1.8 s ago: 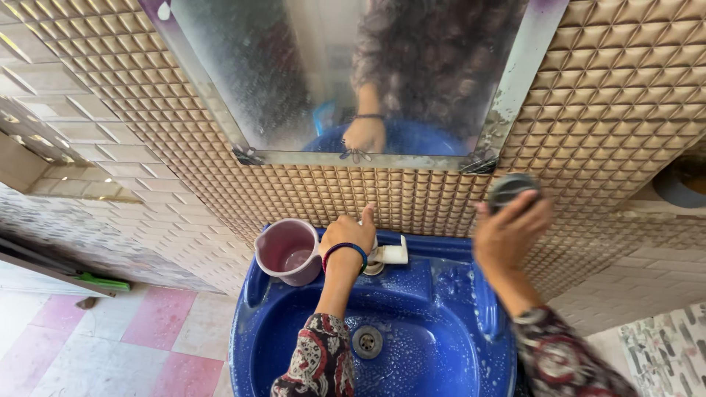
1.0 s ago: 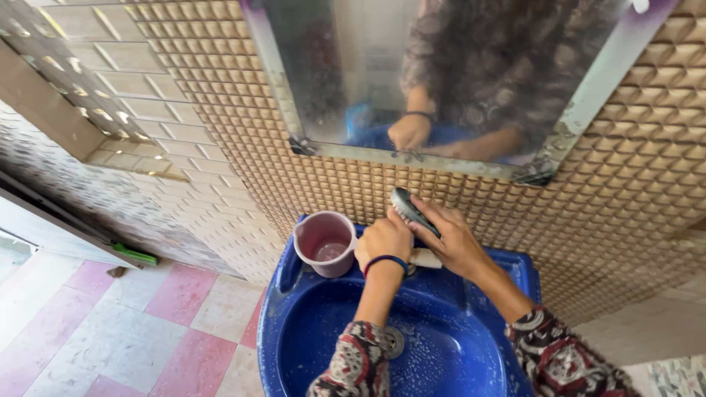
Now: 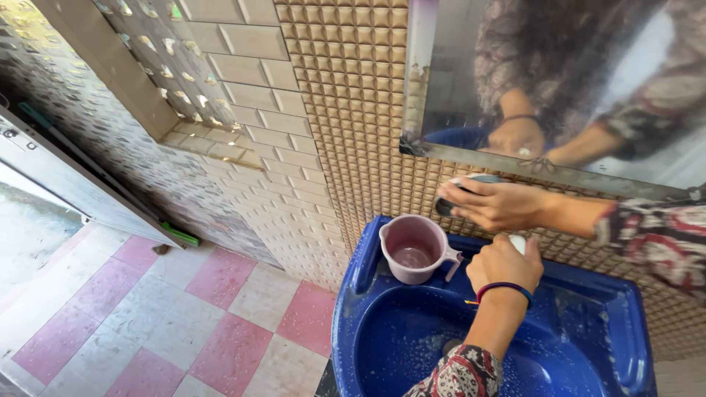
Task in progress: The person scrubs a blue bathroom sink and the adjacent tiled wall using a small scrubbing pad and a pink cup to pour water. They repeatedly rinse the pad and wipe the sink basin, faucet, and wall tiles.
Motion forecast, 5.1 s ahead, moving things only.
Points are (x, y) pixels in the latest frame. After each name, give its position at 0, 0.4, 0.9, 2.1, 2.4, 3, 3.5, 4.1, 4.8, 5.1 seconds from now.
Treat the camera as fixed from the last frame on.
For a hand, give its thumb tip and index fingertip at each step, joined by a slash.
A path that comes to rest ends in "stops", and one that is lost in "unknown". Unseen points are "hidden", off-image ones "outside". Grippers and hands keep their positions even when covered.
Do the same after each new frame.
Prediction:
grey scrub brush with red and white bristles: (466, 192) (436, 186) (524, 209) (541, 260) (556, 272) (548, 258) (558, 279) (475, 318) (415, 281) (418, 272)
left hand: (535, 240)/(507, 253) (535, 246)/(506, 252) (485, 237)/(536, 274) (484, 271)/(515, 260) (478, 261)/(509, 257) (505, 265)/(511, 269) (499, 269)/(533, 268) (433, 280)/(457, 273) (398, 248)/(405, 246) (392, 233)/(408, 240)
right hand: (474, 216)/(451, 202) (440, 205)/(432, 195) (543, 247)/(511, 221) (530, 291)/(540, 264) (540, 298)/(550, 269) (535, 280)/(544, 246) (536, 297)/(549, 268) (488, 306)/(465, 291) (431, 260)/(402, 264) (441, 249)/(409, 247)

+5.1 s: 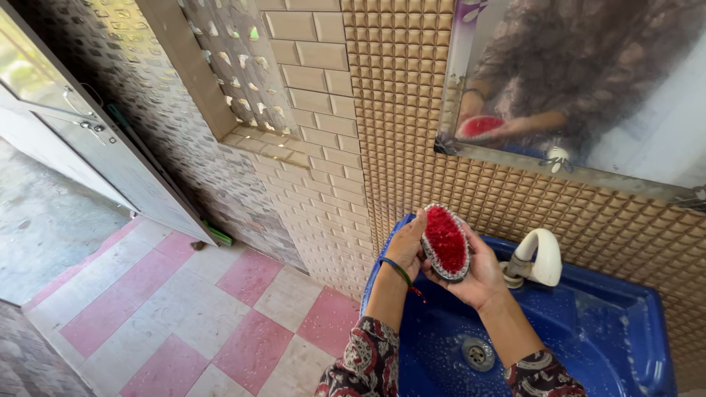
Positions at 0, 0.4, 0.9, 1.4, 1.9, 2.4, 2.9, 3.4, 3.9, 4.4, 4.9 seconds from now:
grey scrub brush with red and white bristles: (446, 243) (456, 243) (473, 216) (481, 152) (375, 73) (337, 37) (332, 70) (356, 98) (370, 92) (335, 126) (331, 150)
left hand: (421, 211)/(436, 220) (410, 215)/(434, 223) (435, 193)/(443, 193) (398, 151)/(407, 152) (345, 120)/(352, 120) (308, 98)/(316, 95) (274, 62)/(277, 56) (327, 50)/(343, 28) (346, 82)/(363, 66) (341, 97)/(360, 86) (337, 105)/(356, 97)
right hand: (468, 222)/(438, 220) (482, 228)/(446, 222) (515, 207)/(490, 190) (489, 145)/(517, 162) (367, 80)/(394, 62) (323, 55)/(329, 26) (326, 75)/(340, 67) (358, 86)/(380, 98) (371, 85)/(386, 92) (340, 113)/(354, 131) (341, 143)/(347, 158)

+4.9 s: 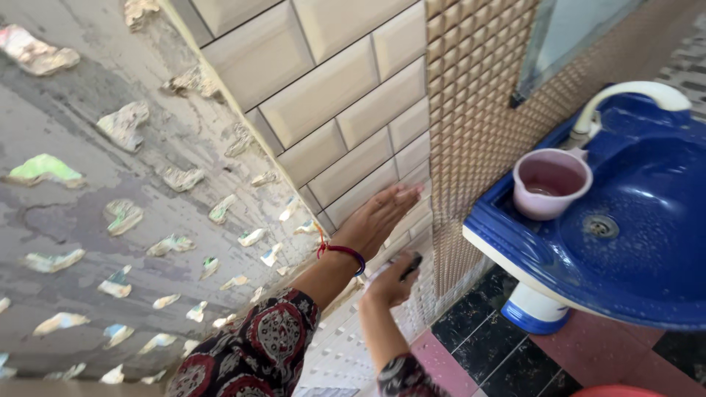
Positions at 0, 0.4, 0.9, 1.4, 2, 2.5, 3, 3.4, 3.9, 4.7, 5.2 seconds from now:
grey scrub brush with red and white bristles: (399, 268) (457, 216) (563, 242) (567, 315) outside outside outside outside outside outside (560, 395)
pink plastic mug: (550, 183) (550, 183) (542, 189) (557, 253) outside outside outside outside outside outside (527, 376)
left hand: (391, 223)/(415, 192) (405, 226)/(428, 197) (449, 254)/(459, 216) (492, 264)/(479, 234) outside outside outside outside outside outside outside
right hand: (410, 249)/(412, 255) (451, 198)/(463, 191) (538, 244)/(556, 212) (557, 334)/(576, 291) outside outside outside outside outside outside (578, 384)/(562, 372)

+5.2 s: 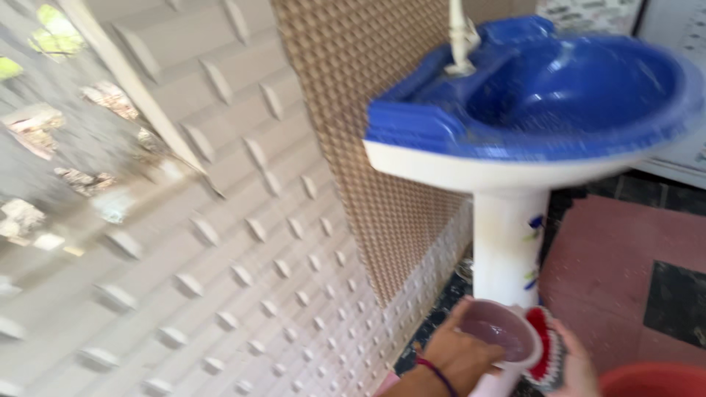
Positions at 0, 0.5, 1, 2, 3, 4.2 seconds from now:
grey scrub brush with red and white bristles: (545, 348) (362, 182) (329, 146) (340, 154) (370, 318) (401, 349)
pink plastic mug: (499, 344) (254, 122) outside (130, 19) (314, 342) outside
left hand: (495, 370)/(497, 361) (294, 194)/(302, 191) (238, 66)/(261, 69) (242, 56)/(216, 75) (355, 370)/(333, 370) outside
right hand: (558, 320)/(535, 315) (374, 172)/(346, 178) (322, 154)/(301, 158) (319, 165)/(301, 172) (361, 305)/(359, 312) (386, 340)/(403, 337)

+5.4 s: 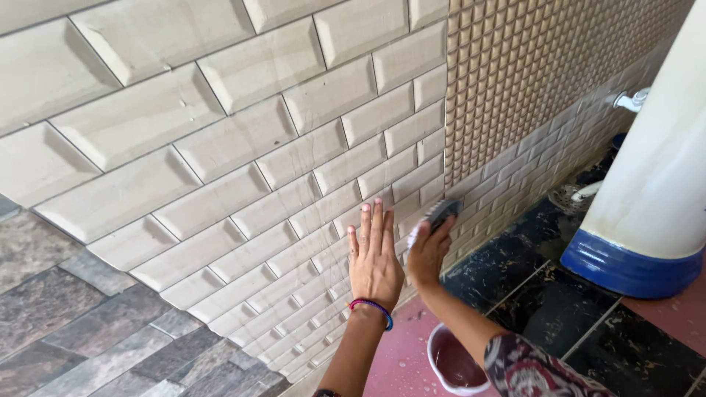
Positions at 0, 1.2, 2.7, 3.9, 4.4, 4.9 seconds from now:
grey scrub brush with red and white bristles: (435, 221) (411, 116) outside outside outside outside
left hand: (388, 244)/(386, 209) (383, 237)/(377, 192) outside outside outside outside
right hand: (418, 226)/(449, 216) (395, 145)/(436, 114) (413, 25)/outside outside outside outside

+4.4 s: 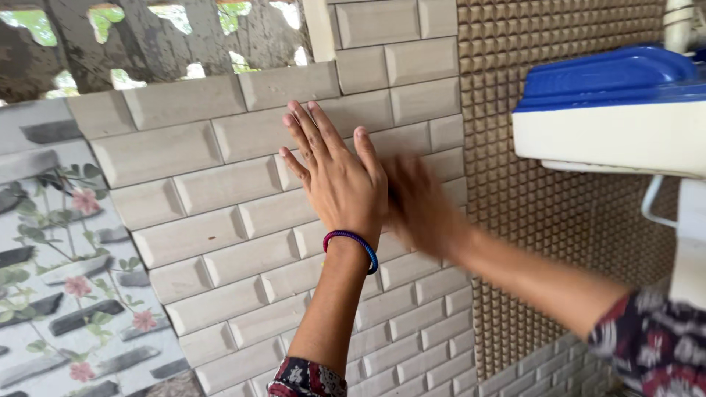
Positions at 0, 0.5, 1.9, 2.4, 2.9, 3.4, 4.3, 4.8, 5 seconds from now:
grey scrub brush with red and white bristles: (397, 187) (468, 95) (573, 41) (572, 73) (602, 114) (625, 174) (580, 240) outside outside
left hand: (361, 134)/(311, 107) (404, 168)/(386, 120) (455, 157)/(445, 102) (461, 160)/(454, 106) (457, 189)/(458, 141) (475, 195)/(467, 148) (541, 154)/(495, 142) (540, 324)/(506, 302) (521, 381)/(493, 364)
right hand: (379, 194)/(374, 153) (449, 124)/(496, 84) (530, 125)/(507, 105) (507, 128)/(504, 96) (567, 145)/(547, 104) (591, 190)/(559, 163) (598, 270)/(580, 245) outside outside

